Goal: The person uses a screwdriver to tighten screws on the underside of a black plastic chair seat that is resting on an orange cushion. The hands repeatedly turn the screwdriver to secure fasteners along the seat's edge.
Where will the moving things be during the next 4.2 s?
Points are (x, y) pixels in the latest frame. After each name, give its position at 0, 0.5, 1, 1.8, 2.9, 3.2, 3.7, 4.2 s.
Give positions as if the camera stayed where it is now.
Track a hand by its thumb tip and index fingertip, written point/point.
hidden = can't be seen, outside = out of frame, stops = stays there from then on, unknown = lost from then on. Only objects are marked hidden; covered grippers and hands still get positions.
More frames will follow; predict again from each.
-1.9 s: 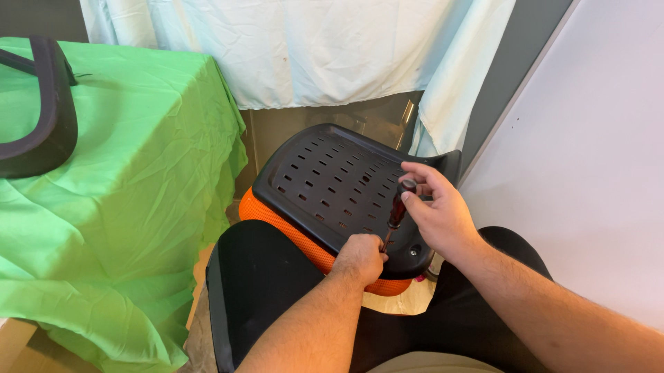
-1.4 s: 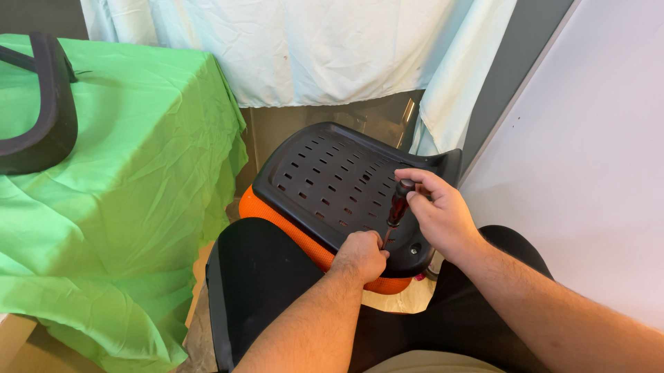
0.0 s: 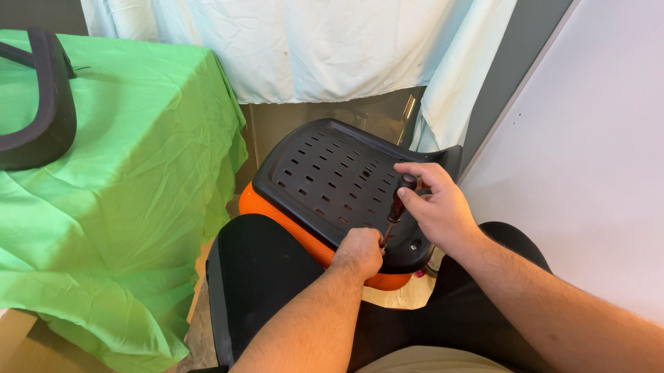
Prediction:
right hand: (404, 192)/(398, 172) (410, 185)/(394, 167) (404, 192)/(397, 177) (400, 193)/(397, 179) (397, 190)/(393, 175) (396, 187)/(392, 172) (403, 183)/(397, 166) (404, 179)/(390, 164)

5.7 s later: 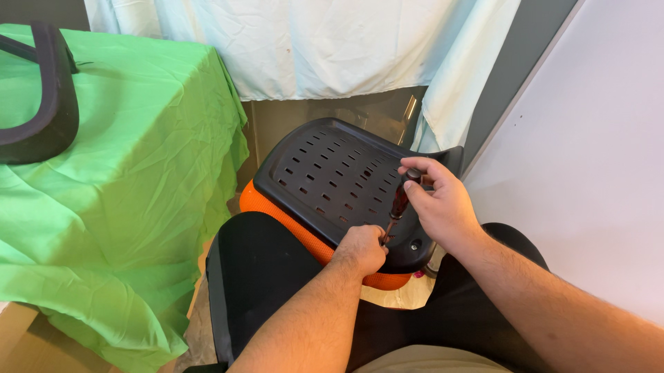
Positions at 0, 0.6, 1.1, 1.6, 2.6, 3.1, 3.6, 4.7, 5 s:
right hand: (407, 184)/(401, 167) (398, 188)/(392, 167) (404, 187)/(391, 172) (407, 187)/(398, 163) (405, 187)/(396, 164) (402, 187)/(396, 170) (403, 185)/(397, 171) (405, 200)/(396, 160) (402, 196)/(401, 157)

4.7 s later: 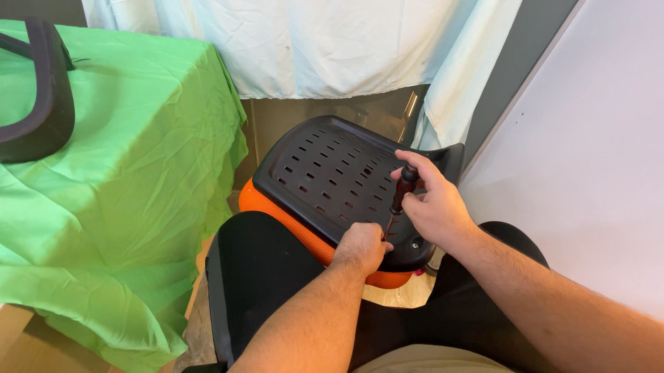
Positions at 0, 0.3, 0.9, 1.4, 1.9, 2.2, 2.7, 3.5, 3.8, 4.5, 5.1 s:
screwdriver with dark red handle: (399, 198) (400, 197) (400, 198) (398, 201) (418, 206) (414, 210) (393, 219) (409, 197) (401, 192) (405, 199) (398, 198)
black perforated plastic chair shell: (351, 180) (351, 180) (351, 180) (351, 180) (354, 183) (352, 181) (378, 180) (358, 178) (332, 179) (348, 173) (343, 168)
swivel chair with orange cushion: (332, 221) (332, 221) (332, 221) (332, 221) (332, 221) (332, 221) (360, 212) (346, 212) (323, 215) (342, 208) (340, 209)
small metal screw: hidden hidden hidden hidden hidden (360, 231) (331, 205) (283, 162) stops
left hand: (392, 248)/(380, 245) (390, 247)/(387, 243) (389, 247)/(378, 246) (389, 243)/(373, 245) (380, 246)/(394, 241) (388, 242)/(397, 243) (375, 215)/(369, 222) (397, 230)/(403, 219) (402, 230)/(408, 220) (365, 209)/(369, 205) (387, 227)/(392, 220)
right hand: (407, 198)/(398, 157) (403, 194)/(402, 155) (408, 188)/(399, 158) (402, 197)/(400, 162) (425, 205)/(435, 185) (424, 212)/(434, 196) (395, 228)/(398, 213) (414, 206)/(415, 186) (414, 203)/(420, 186) (412, 209)/(417, 191) (411, 210)/(417, 192)

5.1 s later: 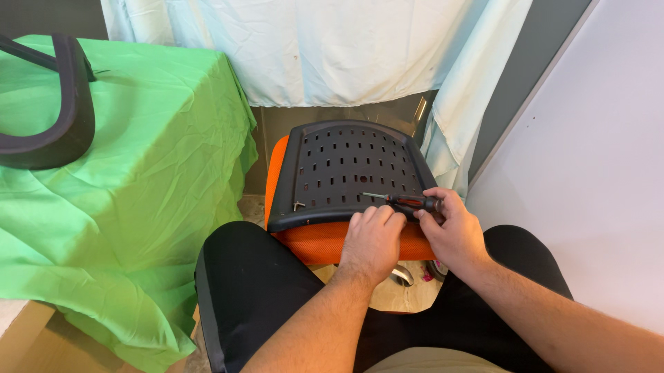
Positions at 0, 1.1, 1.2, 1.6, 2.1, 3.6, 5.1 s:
screwdriver with dark red handle: (407, 201) (400, 213) (407, 217) (413, 227) (406, 225) (379, 210) (383, 211)
black perforated plastic chair shell: (352, 172) (370, 180) (369, 180) stops
left hand: (396, 230)/(401, 223) (386, 230)/(387, 222) (392, 234)/(392, 224) (405, 247)/(403, 225) (394, 235)/(395, 220) (391, 216)/(379, 211) (395, 218)/(382, 211)
right hand: (420, 213)/(426, 195) (398, 219)/(401, 208) (401, 222)/(404, 211) (403, 233)/(409, 220) (407, 239)/(406, 212) (404, 259)/(403, 259) (399, 258)/(395, 257)

